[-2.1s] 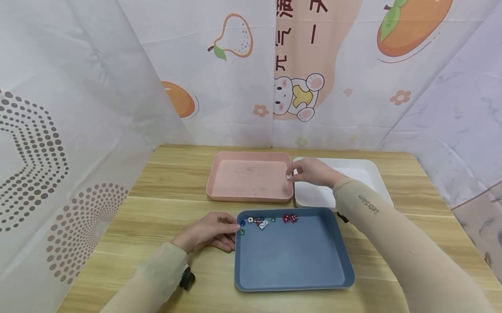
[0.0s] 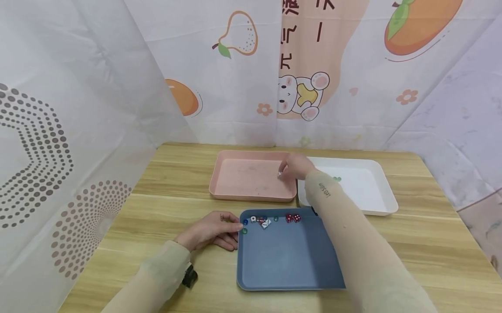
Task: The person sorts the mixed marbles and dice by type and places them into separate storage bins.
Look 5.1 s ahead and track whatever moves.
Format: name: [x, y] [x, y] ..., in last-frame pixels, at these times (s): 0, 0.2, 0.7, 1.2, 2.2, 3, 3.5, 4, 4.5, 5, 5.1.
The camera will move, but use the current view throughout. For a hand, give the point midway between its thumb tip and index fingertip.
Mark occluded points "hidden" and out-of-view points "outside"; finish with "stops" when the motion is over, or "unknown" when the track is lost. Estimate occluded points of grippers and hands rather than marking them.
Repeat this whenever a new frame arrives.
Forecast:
left hand: [240, 229] [240, 229] [240, 230] [240, 230] [239, 225] [248, 218] [258, 219] [267, 221] [270, 226] stops
right hand: [278, 176] [278, 178] [279, 180] [281, 173] [322, 186] [362, 223] [360, 233] [350, 239] stops

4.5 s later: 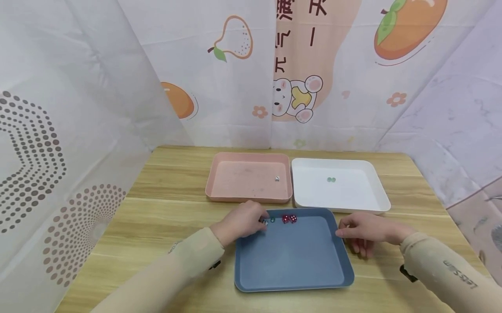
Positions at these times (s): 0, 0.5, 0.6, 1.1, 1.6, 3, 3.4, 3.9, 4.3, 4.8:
red die: hidden hidden hidden [261, 225] [261, 225] [249, 196] [244, 187] [241, 180] [240, 177] [238, 177]
left hand: [266, 227] [263, 229] [262, 229] [263, 225] [261, 226] [249, 195] [243, 187] [238, 180] stops

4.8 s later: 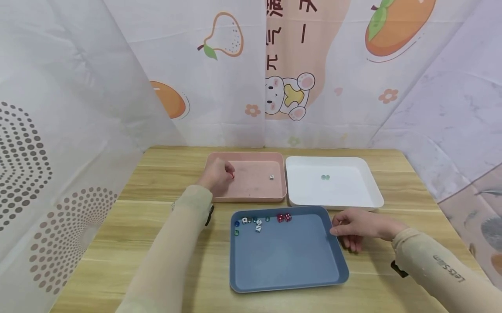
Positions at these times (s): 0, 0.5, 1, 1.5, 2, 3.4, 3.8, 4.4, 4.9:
left hand: [230, 176] [229, 178] [228, 177] [244, 190] [258, 217] [257, 227] [258, 227] [261, 231] [261, 232]

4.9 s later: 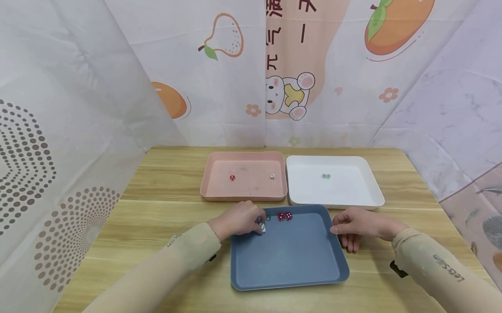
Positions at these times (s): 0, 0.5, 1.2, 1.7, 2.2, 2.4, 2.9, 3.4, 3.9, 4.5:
white die: [262, 225] [261, 226] [262, 225] [261, 225] [260, 217] [260, 211] [258, 200] [254, 191] [253, 183] [250, 177]
left hand: [262, 231] [260, 230] [260, 230] [260, 230] [259, 222] [259, 215] [255, 205] [252, 195] [250, 187] [247, 182]

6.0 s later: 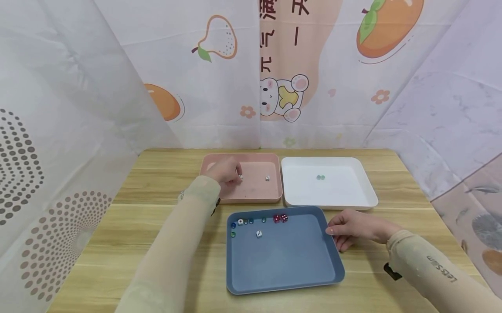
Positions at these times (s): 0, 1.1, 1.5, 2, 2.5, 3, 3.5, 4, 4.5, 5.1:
left hand: [237, 182] [237, 183] [237, 183] [236, 179] [240, 184] [248, 194] [257, 210] [257, 223] [258, 232] [258, 237]

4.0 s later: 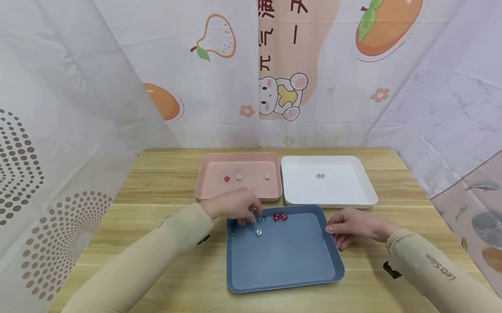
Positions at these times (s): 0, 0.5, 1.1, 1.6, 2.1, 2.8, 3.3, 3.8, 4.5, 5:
white die: [259, 232] [259, 232] [259, 232] [260, 232] [260, 232] [260, 226] [261, 221] [261, 215] [260, 207] [258, 202]
left hand: [257, 222] [258, 231] [258, 236] [259, 236] [258, 236] [259, 230] [260, 226] [260, 220] [258, 212] [257, 206]

